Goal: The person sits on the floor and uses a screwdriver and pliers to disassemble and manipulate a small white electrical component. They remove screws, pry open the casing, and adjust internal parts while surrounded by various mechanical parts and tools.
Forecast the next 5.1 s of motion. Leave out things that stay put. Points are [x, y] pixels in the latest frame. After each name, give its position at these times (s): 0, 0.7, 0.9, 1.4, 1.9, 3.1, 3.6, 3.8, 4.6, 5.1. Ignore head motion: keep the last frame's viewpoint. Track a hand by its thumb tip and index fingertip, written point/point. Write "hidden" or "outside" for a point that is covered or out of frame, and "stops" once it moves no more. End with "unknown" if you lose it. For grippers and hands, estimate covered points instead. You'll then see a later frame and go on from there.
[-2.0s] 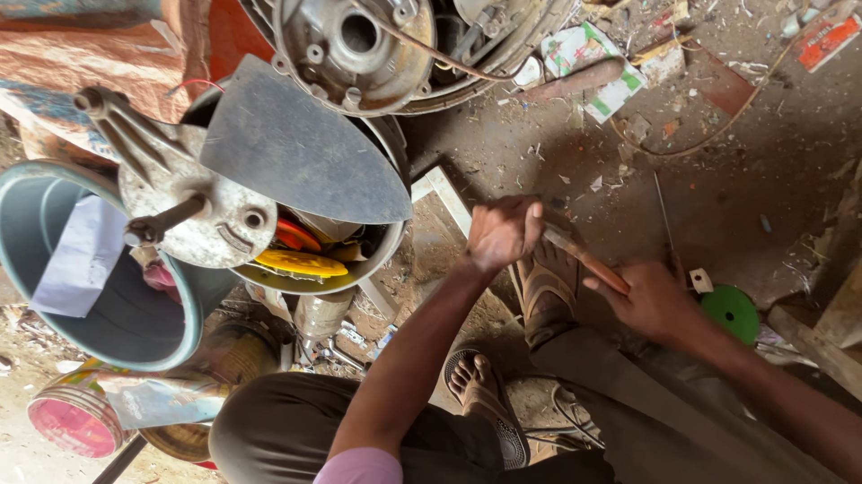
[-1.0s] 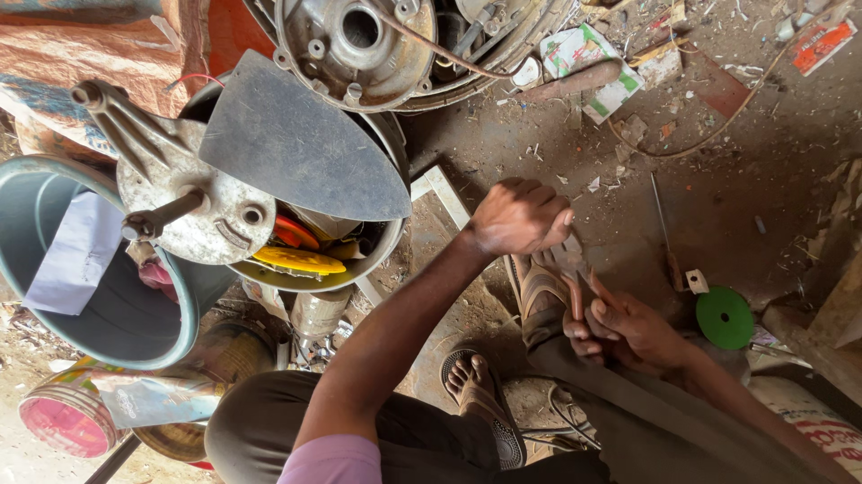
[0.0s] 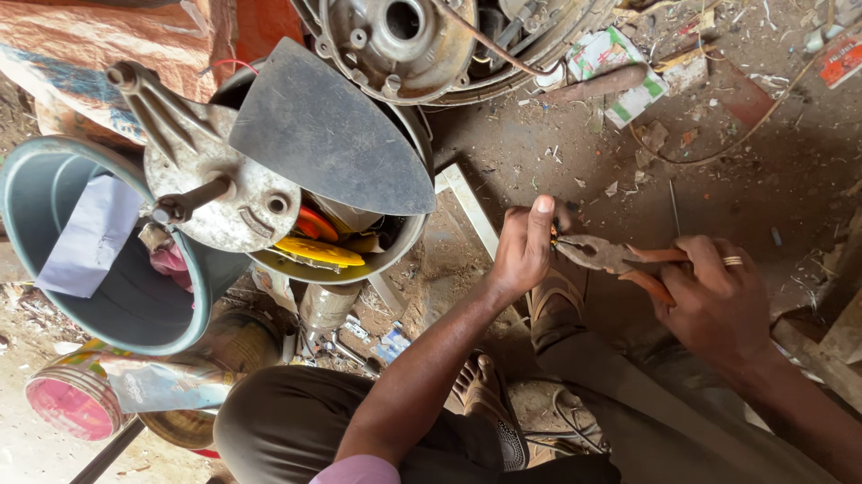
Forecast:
orange-handled pliers: [617, 258] [615, 271] [612, 271] [611, 276] [591, 284] [607, 269] [629, 256] [631, 260] [633, 247] [656, 247]
small black electrical component: [555, 231] [543, 227] [548, 228] [550, 223] [552, 220] [563, 221] [580, 201] [572, 194] [559, 186] [562, 188]
left hand: [537, 203]/[565, 232] [520, 223]/[572, 215] [532, 234]/[575, 216] [571, 252]/[568, 220] [530, 219]/[546, 234] [533, 207]/[569, 216] [555, 198]/[581, 186] [542, 184]/[579, 187] [538, 186]/[569, 173] [587, 218]/[577, 176]
right hand: [637, 278]/[659, 260] [625, 314]/[614, 292] [621, 313]/[614, 293] [619, 319]/[618, 297] [591, 318]/[598, 331] [613, 306]/[616, 278] [636, 299]/[656, 281] [642, 304]/[648, 274] [644, 295]/[646, 256] [648, 288]/[642, 260]

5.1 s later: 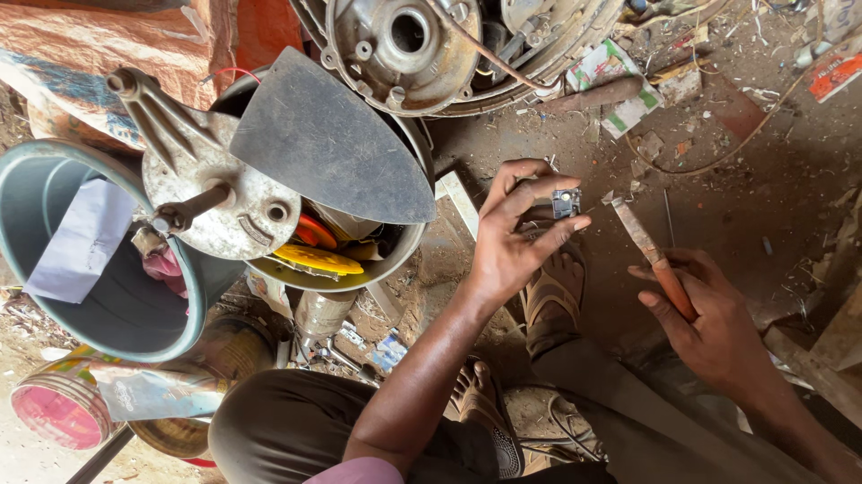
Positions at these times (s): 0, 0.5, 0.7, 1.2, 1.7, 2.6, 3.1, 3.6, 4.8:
orange-handled pliers: [652, 255] [642, 256] [627, 248] [617, 258] [618, 256] [587, 238] [561, 196] [576, 197] [564, 185]
small black electrical component: [566, 203] [561, 213] [553, 205] [542, 205] [527, 194] [495, 193] stops
left hand: [585, 227]/[575, 186] [577, 231]/[567, 186] [566, 218]/[557, 177] [514, 186]/[562, 177] [528, 199]/[524, 172] [478, 200]/[474, 178] [440, 211]/[443, 194] [456, 197]/[472, 180] [469, 216]/[451, 200]
right hand: [643, 296]/[638, 268] [635, 296]/[628, 268] [625, 285]/[622, 262] [619, 290]/[633, 269] [669, 253]/[681, 242] [596, 266]/[598, 241] [557, 226]/[573, 210] [578, 232]/[585, 212] [572, 214]/[565, 214]

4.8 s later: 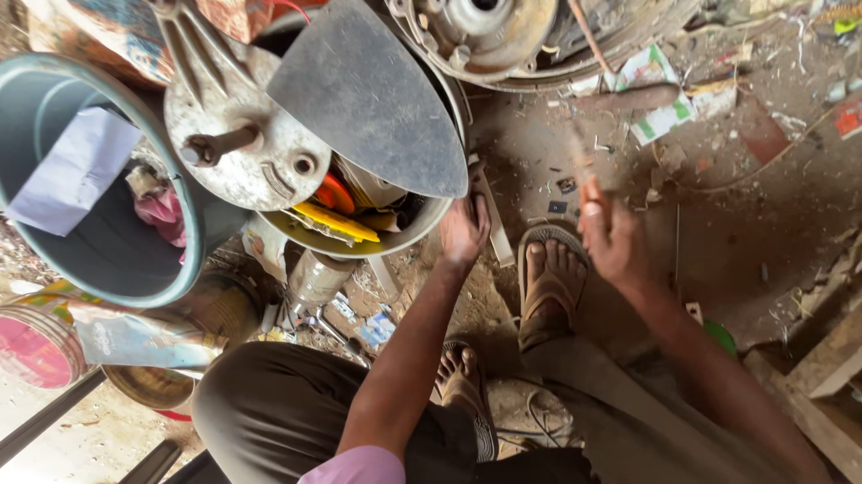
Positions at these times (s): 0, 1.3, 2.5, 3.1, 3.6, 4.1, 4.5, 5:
orange-handled pliers: [587, 177] [572, 199] [573, 171] [569, 177] [577, 175] [583, 180] [629, 182] [609, 178]
left hand: [480, 198]/[464, 178] [492, 184]/[481, 152] [491, 191]/[478, 154] [488, 200]/[467, 178] [485, 195]/[463, 179] [480, 198]/[469, 189] [488, 192]/[454, 178] [486, 196]/[452, 181]
right hand: [594, 207]/[584, 207] [577, 218]/[580, 206] [590, 209]/[598, 198] [573, 200]/[593, 200] [576, 196]/[599, 199] [584, 208]/[585, 198] [638, 222]/[633, 216] [624, 213]/[626, 215]

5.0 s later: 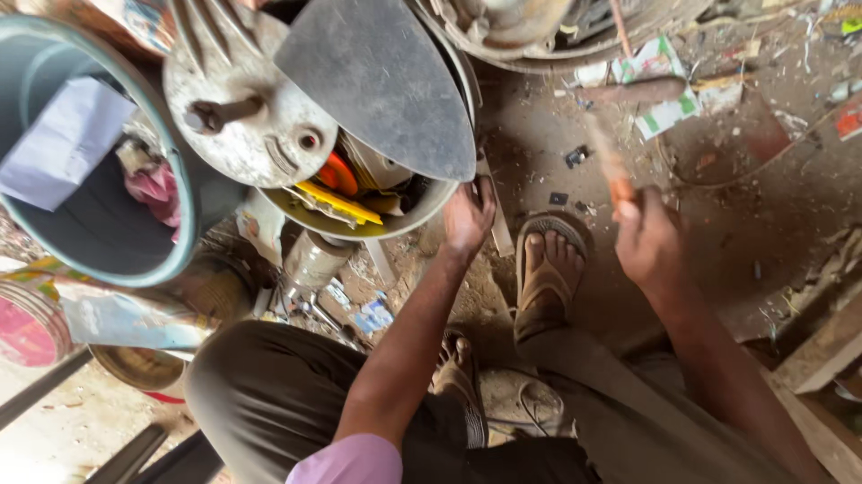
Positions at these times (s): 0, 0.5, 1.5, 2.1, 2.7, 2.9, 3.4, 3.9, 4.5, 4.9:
orange-handled pliers: [614, 171] [616, 198] [641, 233] [682, 244] [689, 248] [696, 245] [690, 247] [617, 261] stops
small black electrical component: [576, 156] [576, 156] [641, 190] [640, 201] [648, 213] [648, 214] [630, 193] [574, 180] [586, 208] [574, 203]
thin screwdriver with reddish handle: [700, 243] [700, 243] [700, 243] [700, 243] [700, 243] [700, 243] [700, 243] [700, 243] [677, 284] [691, 279]
left hand: [487, 185]/[453, 168] [523, 189]/[509, 154] [609, 212]/[638, 169] [606, 224]/[634, 180] [612, 228]/[642, 195] [614, 235]/[645, 199] [597, 209]/[623, 179] [556, 162]/[584, 195] [554, 172]/[578, 229] [543, 164]/[576, 218]
right hand: [628, 205]/[629, 208] [629, 205]/[633, 223] [644, 241]/[635, 255] [651, 270]/[642, 256] [689, 268]/[695, 247] [710, 278]/[711, 250] [697, 270]/[696, 243] [630, 280]/[645, 266] [664, 301]/[678, 289] [673, 290]/[674, 275]

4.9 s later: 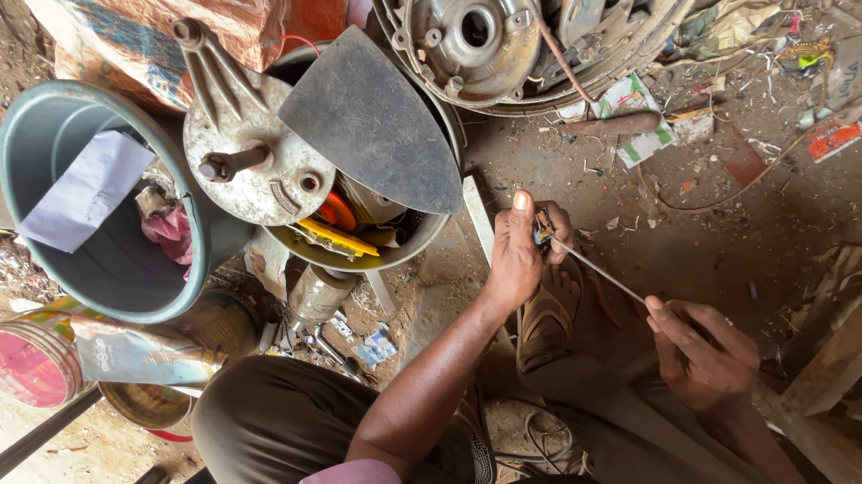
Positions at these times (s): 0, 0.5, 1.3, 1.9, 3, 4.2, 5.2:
small black electrical component: [543, 231] [540, 227] [534, 226] [530, 226] [525, 226] [547, 223] [714, 261]
thin screwdriver with reddish handle: [628, 290] [615, 284] [599, 284] [595, 283] [597, 276] [649, 281] [649, 259]
left hand: [518, 198]/[555, 246] [514, 196]/[553, 243] [511, 204]/[545, 235] [507, 204]/[542, 235] [508, 205]/[527, 237] [509, 200]/[579, 227] [602, 252]/[589, 209]
right hand: [655, 311]/[651, 296] [651, 310]/[646, 294] [628, 322]/[623, 295] [622, 317]/[618, 290] [629, 307]/[623, 282] [645, 296]/[648, 286] [574, 279]/[590, 241]

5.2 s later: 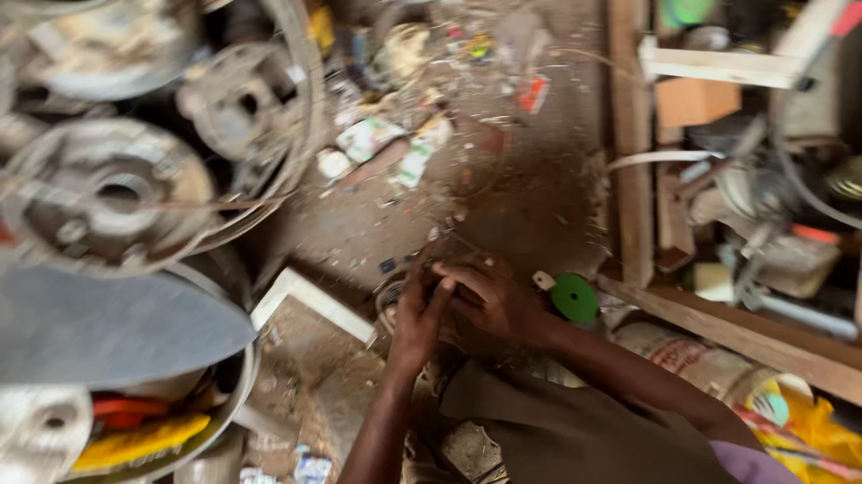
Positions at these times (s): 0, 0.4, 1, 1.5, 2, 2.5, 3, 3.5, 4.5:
small black electrical component: [530, 239] [580, 222] hidden hidden hidden hidden hidden hidden hidden
long tan wire: [493, 177] [493, 177] [493, 177] [493, 177] [493, 177] [493, 177] [493, 177] [524, 204] [518, 328]
left hand: [453, 275]/[428, 240] [453, 286]/[441, 264] [424, 269]/[420, 255] [437, 264]/[427, 244] [422, 269]/[414, 253] [423, 275]/[414, 248] [447, 286]/[441, 264] [434, 297]/[430, 273] [406, 334]/[421, 333]
right hand: [452, 304]/[443, 268] [574, 233]/[585, 209] outside [689, 234]/[698, 213] [542, 167]/[527, 141] [472, 138]/[472, 121] [431, 114]/[450, 112] [469, 104]/[471, 103] [499, 312]/[491, 295]

